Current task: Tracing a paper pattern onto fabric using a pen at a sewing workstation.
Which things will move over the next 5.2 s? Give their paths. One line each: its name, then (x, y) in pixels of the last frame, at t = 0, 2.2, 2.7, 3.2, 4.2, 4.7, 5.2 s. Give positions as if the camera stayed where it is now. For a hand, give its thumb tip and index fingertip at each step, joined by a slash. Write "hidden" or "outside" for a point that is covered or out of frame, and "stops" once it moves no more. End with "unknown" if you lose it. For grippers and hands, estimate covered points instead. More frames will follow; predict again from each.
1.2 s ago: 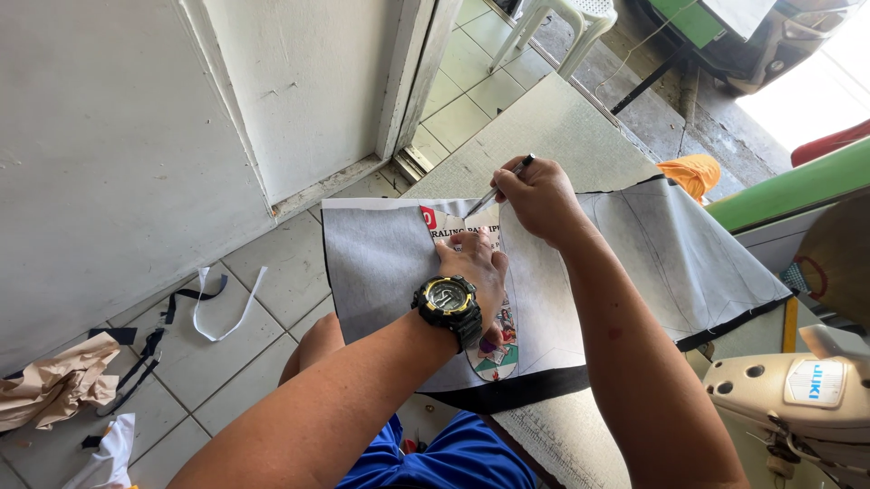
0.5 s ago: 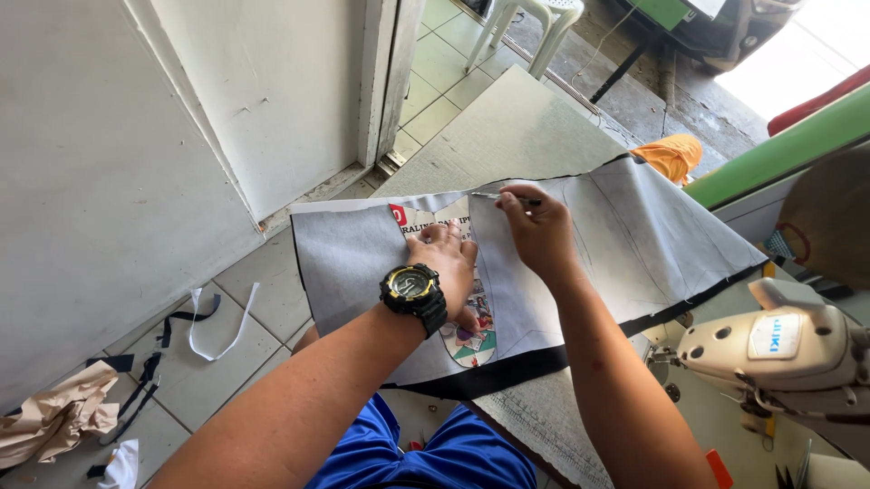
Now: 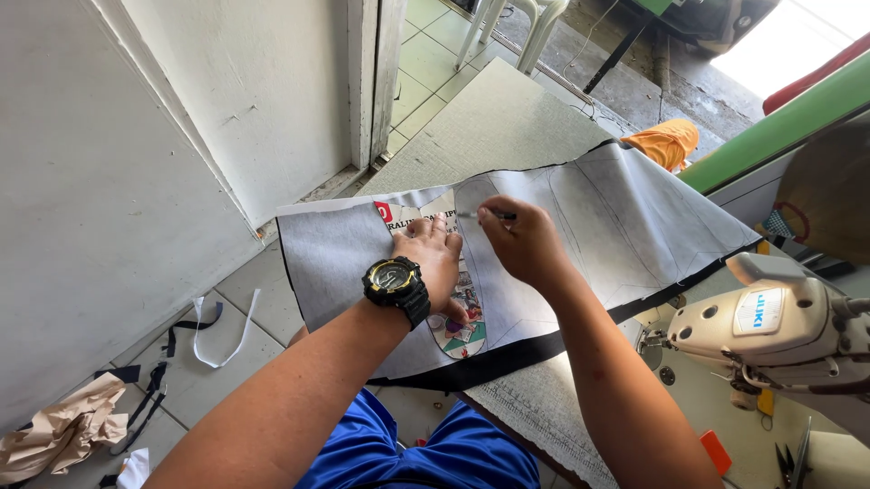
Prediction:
ballpoint pen: (485, 215) (541, 189) (538, 188) (540, 188) (536, 194) (557, 190) (555, 191)
printed paper pattern: (438, 277) (422, 281) (422, 281) (422, 281) (382, 297) (414, 294) (436, 278)
gray fabric with black edge: (514, 269) (545, 263) (546, 261) (546, 261) (546, 261) (556, 257) (558, 252)
right hand: (482, 213)/(478, 211) (503, 235)/(527, 201) (502, 233)/(525, 199) (501, 236)/(524, 202) (502, 239)/(522, 206) (520, 229)/(542, 202) (522, 229)/(542, 204)

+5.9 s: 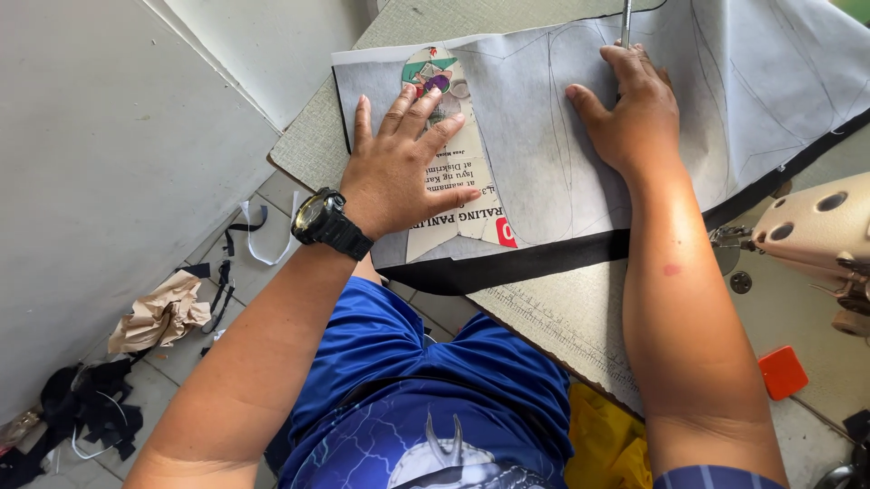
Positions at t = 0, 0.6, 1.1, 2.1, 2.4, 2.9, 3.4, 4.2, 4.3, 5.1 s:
ballpoint pen: (627, 30) (627, 30) (627, 30) (646, 32) (650, 35) (631, 42) (621, 52) (609, 63) (611, 64) (604, 68)
printed paper pattern: (449, 155) (450, 154) (450, 155) (454, 174) (457, 163) (460, 157) (450, 155) stops
gray fabric with black edge: (601, 136) (601, 136) (601, 136) (606, 127) (616, 112) (620, 121) (603, 130) stops
left hand: (479, 195)/(460, 117) (480, 197)/(460, 119) (479, 198)/(457, 120) (483, 197)/(472, 120) (480, 197)/(478, 119) (486, 197)/(475, 120) (481, 196)/(461, 122) stops
right hand: (574, 89)/(605, 52) (575, 89)/(604, 53) (575, 89)/(605, 52) (627, 51)/(642, 13) (642, 37)/(647, 20) (625, 42)/(630, 22) (617, 56)/(617, 32) (605, 68)/(598, 48) (608, 68)/(603, 47) (596, 64)/(595, 53)

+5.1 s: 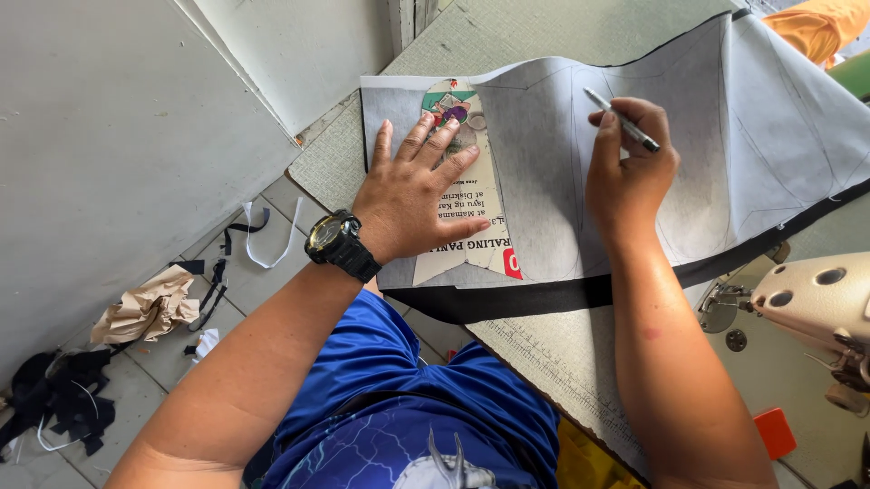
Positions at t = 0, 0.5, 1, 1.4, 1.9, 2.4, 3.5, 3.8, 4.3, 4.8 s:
ballpoint pen: (621, 121) (633, 121) (668, 117) (665, 117) (660, 120) (659, 120) (659, 120) (618, 117) (529, 83) (533, 84)
right hand: (614, 117)/(613, 106) (627, 116)/(625, 107) (661, 113)/(657, 104) (659, 111)/(656, 103) (654, 115)/(650, 112) (653, 117)/(649, 110) (652, 115)/(651, 109) (604, 106)/(602, 99) (520, 80)/(511, 81) (524, 81)/(515, 82)

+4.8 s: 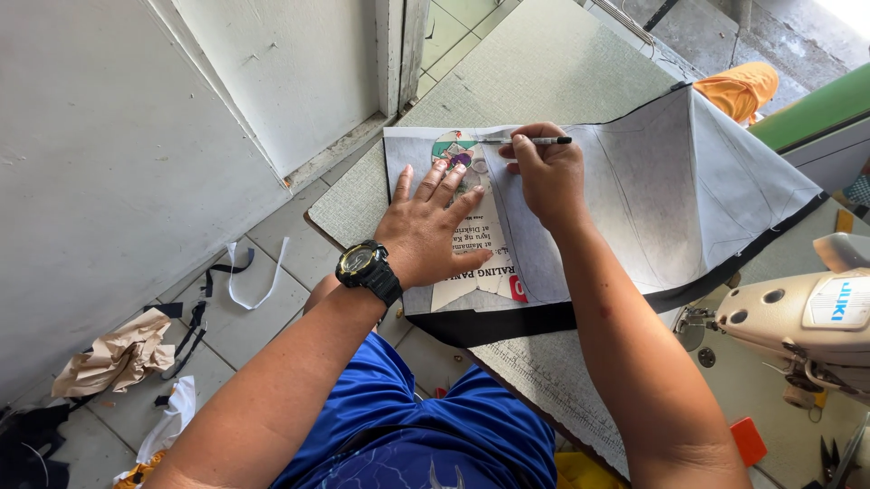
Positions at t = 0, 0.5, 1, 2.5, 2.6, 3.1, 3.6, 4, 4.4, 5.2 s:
ballpoint pen: (526, 140) (525, 150) (546, 249) (572, 320) (536, 312) (499, 313) (455, 334) (448, 303) (469, 358) (551, 151)
right hand: (519, 137)/(510, 138) (521, 147)/(512, 145) (535, 247)/(527, 247) (558, 314)/(549, 308) (525, 308)/(517, 305) (486, 301)/(482, 302) (441, 323)/(436, 318) (436, 292)/(431, 287) (453, 347)/(444, 347) (522, 146)/(545, 139)

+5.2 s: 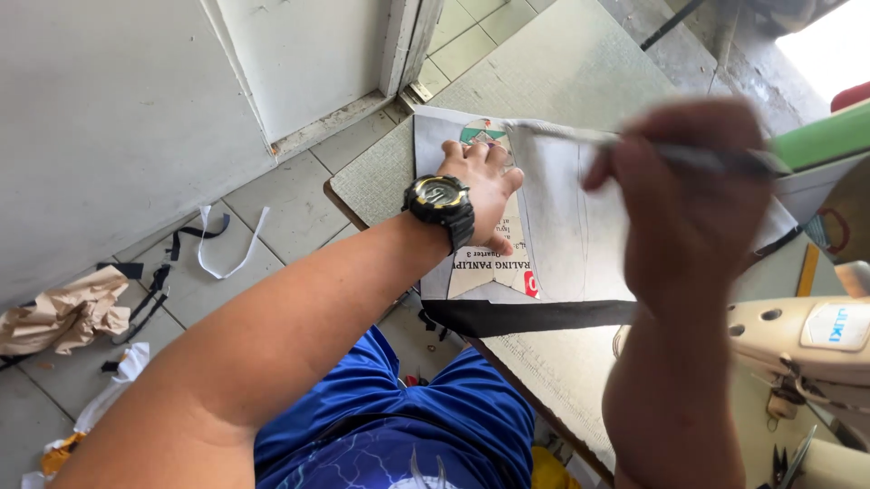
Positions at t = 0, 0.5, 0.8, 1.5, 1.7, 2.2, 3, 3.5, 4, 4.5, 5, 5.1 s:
ballpoint pen: (646, 147) (482, 279) (491, 256) (616, 100) (472, 130) (459, 115) (474, 86) (533, 86) (566, 123) stops
printed paper pattern: (488, 212) (474, 143) (473, 142) (482, 171) (484, 178) (494, 247) (489, 216) (491, 213) (492, 214) (495, 217) stops
left hand: (511, 258)/(509, 182) (514, 256)/(533, 156) (515, 251)/(535, 152) (512, 253)/(532, 156) (513, 228)/(529, 171) (505, 266)/(524, 185) (506, 250)/(504, 182) (511, 248)/(501, 185) (513, 246)/(504, 184) (520, 255)/(508, 188) stops
right hand: (612, 138)/(643, 134) (470, 268)/(460, 272) (478, 263)/(479, 273) (621, 89)/(643, 90) (474, 129)/(471, 129) (459, 140)/(457, 144) (472, 78)/(471, 77) (533, 79)/(529, 77) (562, 127)/(558, 110) stops

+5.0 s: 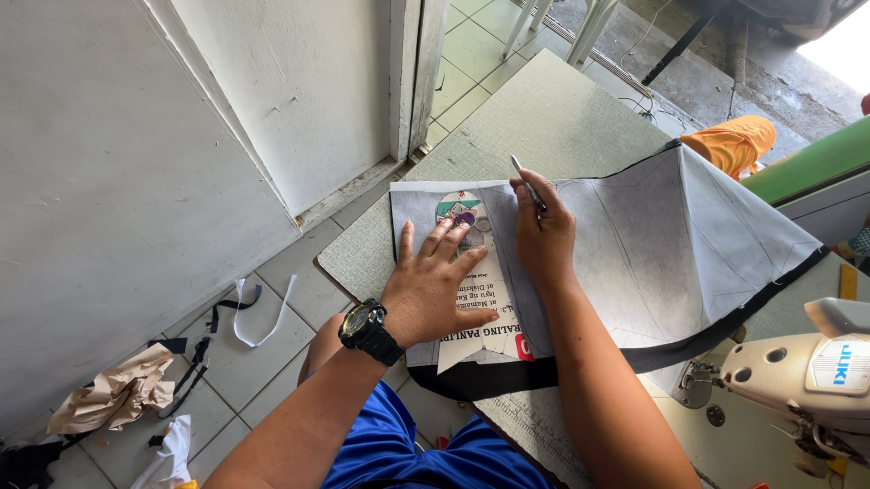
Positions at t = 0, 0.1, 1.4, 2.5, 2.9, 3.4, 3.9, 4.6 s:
ballpoint pen: (529, 185) (529, 185) (553, 190) (477, 167) (505, 183) (522, 233) (592, 297) (584, 290)
printed paper pattern: (474, 281) (474, 281) (473, 283) (475, 286) (474, 285) (476, 287) (471, 288) (352, 303)
left hand: (499, 317)/(483, 251) (498, 318)/(482, 252) (499, 319)/(482, 254) (499, 323)/(483, 258) (497, 323)/(483, 256) (500, 321)/(485, 256) (500, 320)/(483, 265) (375, 310)/(351, 298)
right hand: (525, 187)/(521, 172) (525, 187)/(521, 173) (551, 182)/(544, 188) (476, 161)/(470, 170) (500, 181)/(498, 185) (518, 229)/(518, 231) (581, 293)/(568, 276) (568, 294)/(569, 271)

